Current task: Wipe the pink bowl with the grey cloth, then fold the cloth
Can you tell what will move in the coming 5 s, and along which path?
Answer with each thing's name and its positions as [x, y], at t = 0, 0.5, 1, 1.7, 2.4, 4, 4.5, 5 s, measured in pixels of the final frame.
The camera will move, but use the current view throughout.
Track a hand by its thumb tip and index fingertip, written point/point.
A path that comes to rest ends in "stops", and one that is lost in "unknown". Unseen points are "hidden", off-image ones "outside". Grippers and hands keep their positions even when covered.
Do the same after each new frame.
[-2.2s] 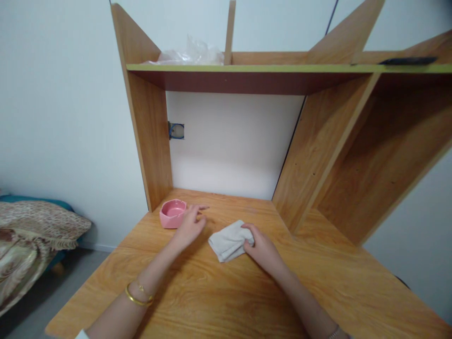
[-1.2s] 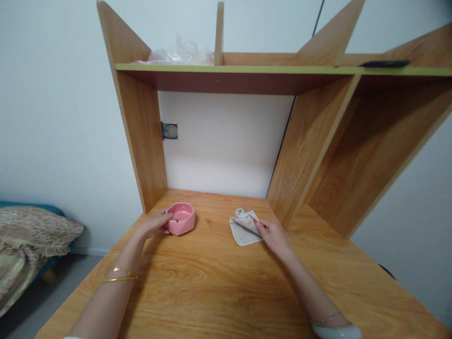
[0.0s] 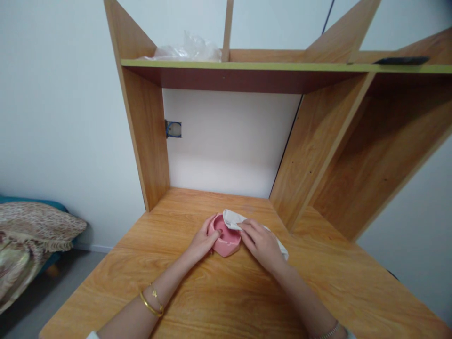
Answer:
pink bowl: [225, 236] [227, 239] [235, 243] [232, 245] [236, 225] [243, 218] [244, 234] [235, 239]
grey cloth: [253, 234] [254, 242] [252, 244] [248, 249] [251, 256] [252, 257] [255, 267] [253, 264]
left hand: [220, 231]/[218, 216] [228, 244]/[227, 219] [235, 252]/[236, 220] [235, 253]/[233, 217] [241, 250]/[226, 222] [239, 248]/[223, 216] [240, 256]/[231, 229] [235, 256]/[225, 220]
right hand: [241, 233]/[234, 228] [240, 239]/[249, 213] [245, 230]/[256, 207] [243, 236]/[252, 208] [240, 226]/[245, 213] [248, 226]/[250, 215] [244, 230]/[254, 212] [248, 233]/[257, 210]

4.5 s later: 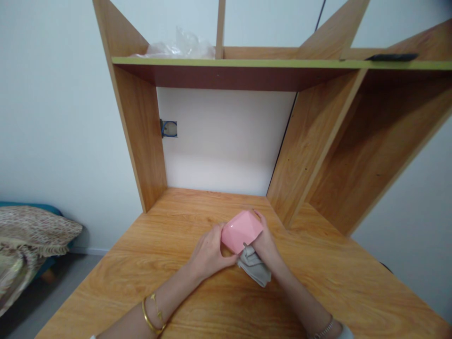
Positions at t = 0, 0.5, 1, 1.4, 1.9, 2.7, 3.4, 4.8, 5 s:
pink bowl: [242, 232] [233, 237] [236, 224] [234, 225] [235, 234] [239, 219] [233, 227] [231, 225] [235, 220]
left hand: [238, 254]/[229, 227] [233, 254]/[223, 219] [232, 243]/[215, 208] [239, 252]/[223, 224] [238, 256]/[225, 217] [238, 250]/[219, 211] [231, 251]/[221, 215] [228, 242]/[213, 206] [235, 248]/[213, 209]
right hand: [242, 227]/[252, 209] [246, 231]/[254, 207] [250, 225]/[255, 207] [238, 225]/[243, 210] [246, 231]/[256, 207] [247, 223]/[250, 209] [235, 230]/[242, 215] [244, 231]/[249, 208] [244, 225]/[246, 209]

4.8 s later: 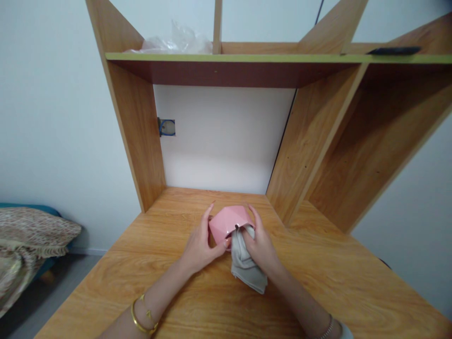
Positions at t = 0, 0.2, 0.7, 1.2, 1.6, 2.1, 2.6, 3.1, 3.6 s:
pink bowl: [230, 224] [234, 219] [232, 227] [230, 234] [229, 226] [229, 223] [229, 232] [217, 225] [215, 223]
grey cloth: [246, 262] [246, 263] [247, 268] [247, 270] [245, 269] [245, 270] [249, 270] [248, 268] [234, 289]
left hand: [227, 241]/[212, 205] [234, 247]/[211, 208] [234, 247]/[220, 213] [228, 252]/[223, 216] [228, 242]/[213, 207] [230, 243]/[219, 215] [229, 244]/[220, 219] [206, 218]/[208, 226] [202, 217]/[208, 227]
right hand: [244, 230]/[248, 207] [243, 224]/[245, 208] [238, 227]/[248, 210] [240, 232]/[247, 208] [242, 230]/[246, 208] [235, 230]/[239, 214] [243, 227]/[253, 205] [248, 228]/[250, 226] [228, 240]/[229, 240]

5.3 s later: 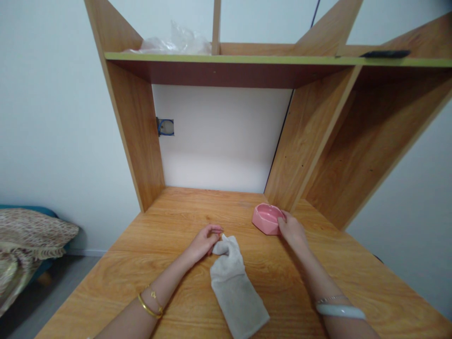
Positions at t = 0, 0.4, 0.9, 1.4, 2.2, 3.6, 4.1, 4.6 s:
grey cloth: [236, 286] [236, 286] [236, 286] [229, 279] [238, 250] [235, 256] [244, 245] [235, 239]
left hand: [220, 236]/[222, 232] [208, 230]/[206, 238] [215, 257]/[219, 242] [199, 223]/[202, 218] [192, 222]/[195, 218] [214, 234]/[218, 229] [224, 244]/[224, 236] [222, 238]/[225, 243]
right hand: [281, 217]/[277, 211] [272, 212]/[277, 204] [253, 276]/[251, 275] [241, 276]/[244, 272] [259, 253]/[256, 249] [238, 241]/[233, 240] [250, 226]/[244, 225] [243, 226]/[237, 220]

